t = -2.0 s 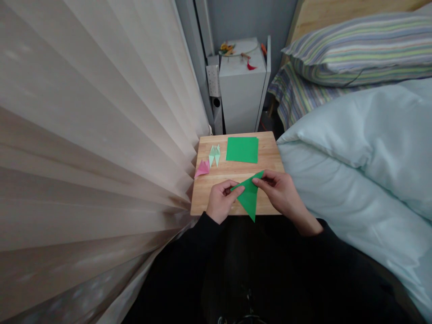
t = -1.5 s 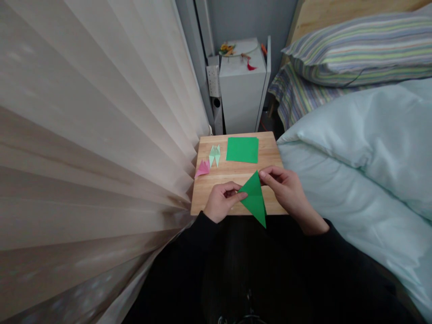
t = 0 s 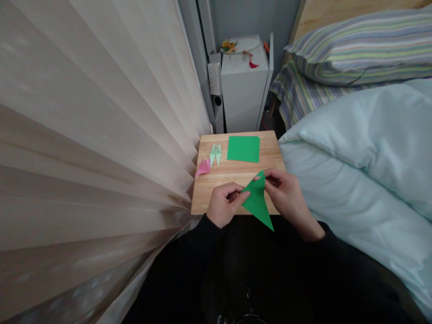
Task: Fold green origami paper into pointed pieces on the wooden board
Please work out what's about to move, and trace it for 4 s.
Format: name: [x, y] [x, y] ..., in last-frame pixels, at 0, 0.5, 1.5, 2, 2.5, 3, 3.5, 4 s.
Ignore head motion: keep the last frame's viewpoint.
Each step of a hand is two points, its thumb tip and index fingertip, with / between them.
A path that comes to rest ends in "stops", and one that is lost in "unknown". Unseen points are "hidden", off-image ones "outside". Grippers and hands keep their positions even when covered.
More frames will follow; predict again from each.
folded green origami paper: [257, 199] [255, 196] [249, 201] stops
left hand: [251, 192]/[247, 199] [249, 190]/[246, 195] [243, 185]/[244, 186] [245, 185]/[243, 184] [246, 186]/[243, 185] [248, 190]/[248, 194] stops
right hand: [257, 178]/[256, 180] [256, 178]/[261, 173] [246, 189]/[249, 193] [245, 191]/[247, 197] [244, 192]/[247, 199] [246, 188]/[247, 190] [254, 181]/[256, 185] [244, 190]/[247, 190]

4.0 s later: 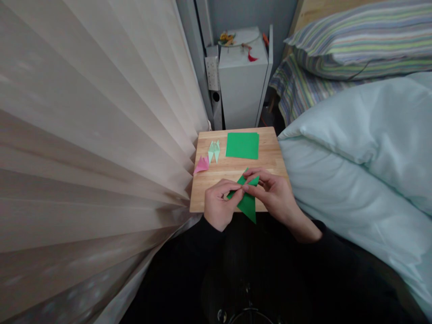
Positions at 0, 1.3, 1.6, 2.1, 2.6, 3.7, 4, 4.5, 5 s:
folded green origami paper: [246, 199] [256, 193] [254, 193] [250, 188] [242, 189] [244, 186] [243, 186] [245, 184] [244, 178]
left hand: [245, 188]/[247, 192] [243, 186]/[243, 188] [243, 187]/[243, 187] [239, 183]/[239, 177] [241, 184]/[237, 170] [236, 180]/[238, 184] [234, 182]/[235, 175] [226, 180]/[229, 169] [244, 184]/[215, 158]
right hand: [243, 187]/[245, 187] [259, 175]/[264, 177] [255, 179]/[258, 180] [265, 170]/[267, 174] [259, 174]/[260, 174] [262, 178]/[267, 181] [264, 183]/[269, 173] [258, 193]/[260, 173] [259, 186]/[245, 170]

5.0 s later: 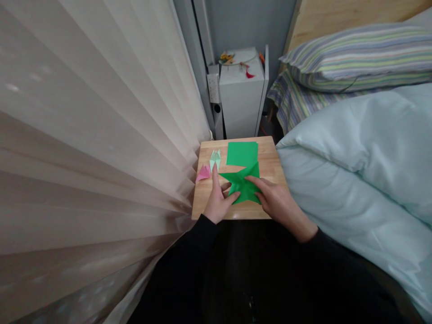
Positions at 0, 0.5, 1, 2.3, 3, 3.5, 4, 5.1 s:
folded green origami paper: [244, 185] [243, 185] [243, 199] [250, 199] [241, 195] [242, 201] [246, 205] [251, 200]
left hand: [243, 192]/[216, 167] [235, 190]/[232, 170] [242, 189]/[241, 186] [242, 188]/[239, 196] [235, 184]/[235, 190] [239, 186]/[240, 191] [244, 197]/[250, 194] [243, 198]/[242, 189]
right hand: [258, 193]/[244, 178] [254, 191]/[254, 173] [246, 194]/[249, 196] [254, 182]/[258, 180] [254, 189]/[250, 182] [254, 195]/[247, 192] [251, 192]/[254, 196] [257, 196]/[261, 197]

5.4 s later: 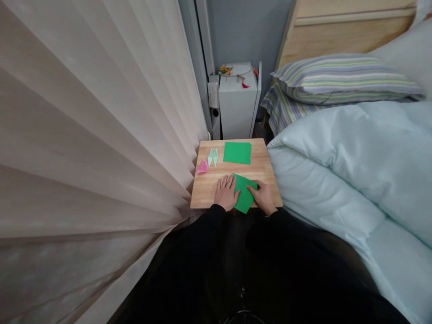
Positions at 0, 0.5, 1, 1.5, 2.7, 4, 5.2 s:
folded green origami paper: [244, 193] [238, 193] stops
left hand: [239, 190]/[236, 177] [238, 193]/[232, 176] [233, 187]/[232, 173] [237, 187]/[234, 174] [236, 186]/[235, 175] [237, 183]/[234, 173] [231, 182]/[231, 174]
right hand: [248, 186]/[248, 183] [244, 191]/[240, 180] [246, 193]/[236, 182] [248, 193]/[235, 183] stops

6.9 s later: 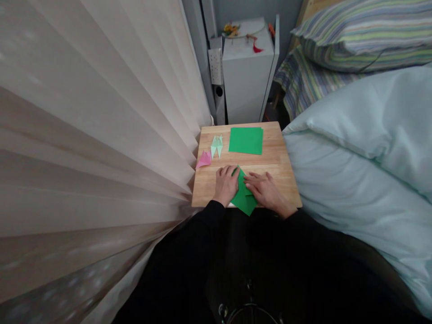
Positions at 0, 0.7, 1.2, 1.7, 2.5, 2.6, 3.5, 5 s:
folded green origami paper: [244, 192] [249, 199] [250, 198] [251, 198] [251, 199] [252, 198] [246, 186] [250, 193]
left hand: [238, 178]/[241, 169] [243, 184]/[243, 172] [243, 182]/[242, 170] [242, 182]/[244, 170] [245, 189]/[253, 177] [246, 188]/[251, 176] [238, 182]/[242, 182] [245, 187]/[249, 177]
right hand: [247, 185]/[241, 183] [247, 186]/[238, 177] [258, 188]/[244, 182] [266, 193]/[247, 187] [253, 192]/[253, 187] [250, 194]/[251, 187] [251, 185]/[247, 177] [256, 183]/[251, 170]

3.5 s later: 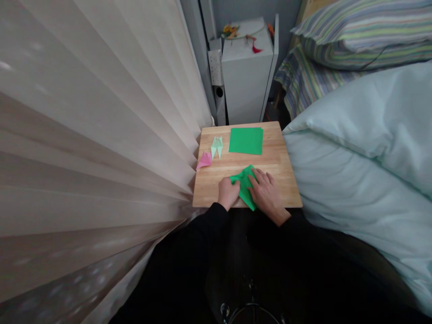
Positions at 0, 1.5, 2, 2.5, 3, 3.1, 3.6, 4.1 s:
folded green origami paper: [246, 186] [250, 192] stops
left hand: [238, 182]/[242, 181] [245, 187]/[249, 177] [246, 190]/[250, 174] [246, 190]/[250, 175] [246, 190]/[250, 175] [246, 190]/[249, 175] [248, 186]/[251, 175] [246, 183]/[251, 171]
right hand: [251, 185]/[247, 177] [255, 183]/[250, 170] [256, 183]/[250, 170] [256, 183]/[251, 170] [254, 183]/[247, 171] [254, 182]/[247, 171] [256, 179]/[251, 167] [256, 179]/[252, 168]

